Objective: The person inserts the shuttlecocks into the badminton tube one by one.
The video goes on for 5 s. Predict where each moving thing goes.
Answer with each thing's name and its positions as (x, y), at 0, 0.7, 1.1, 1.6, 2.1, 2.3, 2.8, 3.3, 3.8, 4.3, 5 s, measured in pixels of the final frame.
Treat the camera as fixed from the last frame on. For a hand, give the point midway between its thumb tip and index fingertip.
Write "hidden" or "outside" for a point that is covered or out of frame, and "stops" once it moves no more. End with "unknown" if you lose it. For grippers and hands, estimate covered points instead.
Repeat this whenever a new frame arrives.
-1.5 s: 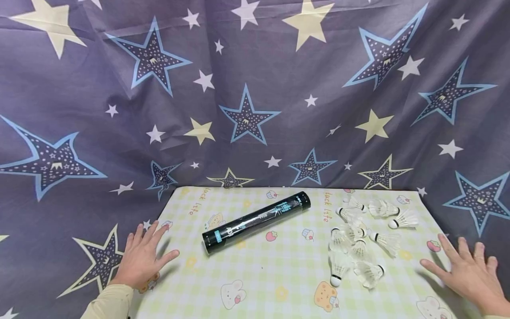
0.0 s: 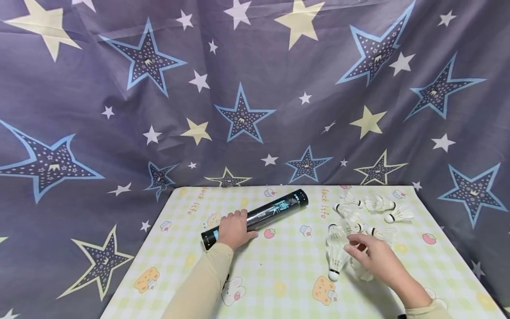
black badminton tube: (255, 219) (255, 220) (255, 227) (246, 235) (244, 239) (241, 240) (248, 241) (249, 239) (253, 240) (250, 242) (247, 241)
white shuttlecock: (335, 264) (335, 264) (335, 264) (336, 267) (336, 255) (333, 234) (326, 227) (316, 228) hidden hidden hidden
left hand: (245, 222) (246, 223) (244, 230) (237, 236) (238, 238) (234, 239) (239, 241) (240, 241) (244, 241) (242, 242) (239, 241)
right hand: (338, 242) (331, 250) (330, 254) (328, 252) (332, 245) (335, 229) (326, 219) (311, 224) (298, 241) (303, 241) (339, 236)

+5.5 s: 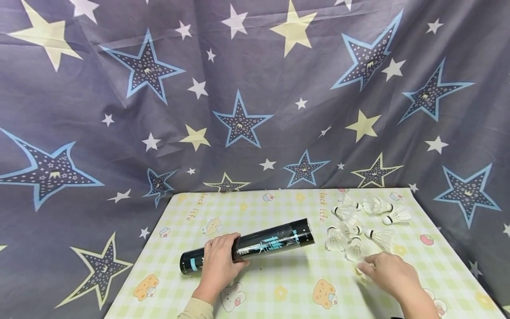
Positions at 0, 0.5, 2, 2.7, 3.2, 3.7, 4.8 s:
white shuttlecock: (364, 271) hidden (316, 230) hidden hidden hidden hidden
white shuttlecock: (355, 249) (355, 249) (355, 249) (355, 249) (355, 249) (349, 252) (345, 232)

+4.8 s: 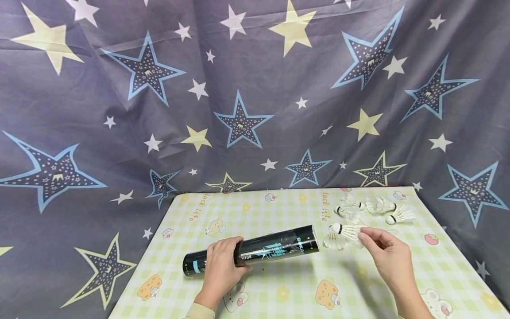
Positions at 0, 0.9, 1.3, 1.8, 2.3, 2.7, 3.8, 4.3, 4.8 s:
white shuttlecock: (346, 232) (326, 239) hidden hidden hidden hidden hidden hidden hidden
white shuttlecock: (332, 241) (332, 241) (332, 241) (332, 241) (332, 241) (332, 241) (332, 236) (325, 237) (320, 241)
right hand: (352, 231) (325, 238) (317, 241) (309, 247) (304, 251) (308, 249) (329, 231) (327, 234) (315, 236)

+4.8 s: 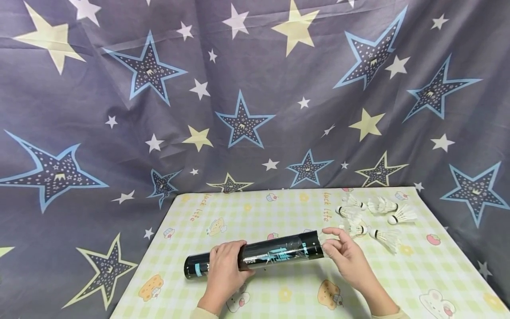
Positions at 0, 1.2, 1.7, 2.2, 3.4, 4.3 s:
white shuttlecock: (355, 229) (355, 229) (355, 229) (355, 229) (349, 233) (339, 237)
white shuttlecock: (348, 213) (348, 213) (348, 213) (348, 213) (348, 213) (338, 218)
right hand: (317, 237) (305, 250) (326, 237) (335, 233) stops

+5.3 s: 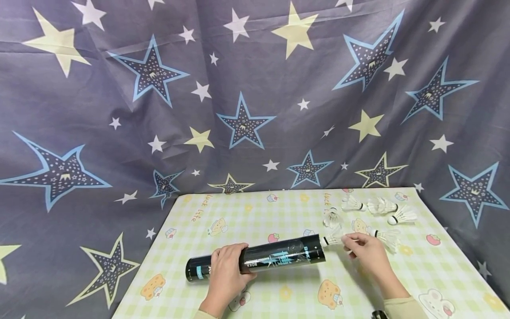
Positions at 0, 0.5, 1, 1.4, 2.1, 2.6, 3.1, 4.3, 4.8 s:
right hand: (335, 238) (335, 235) (338, 235) (341, 237) (320, 253) (318, 253) (313, 258) (375, 236) (383, 236)

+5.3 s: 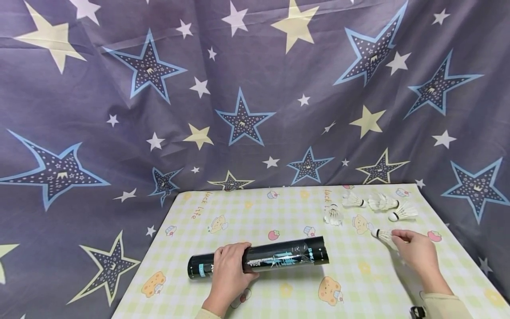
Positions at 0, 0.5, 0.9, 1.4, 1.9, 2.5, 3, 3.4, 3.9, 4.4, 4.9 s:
white shuttlecock: (383, 236) (374, 232) (343, 229) hidden hidden hidden hidden hidden hidden hidden hidden
right hand: (385, 232) (376, 228) (346, 226) (318, 233) (313, 236) (311, 238) (308, 240) (311, 239) (334, 211) (329, 209) (337, 211)

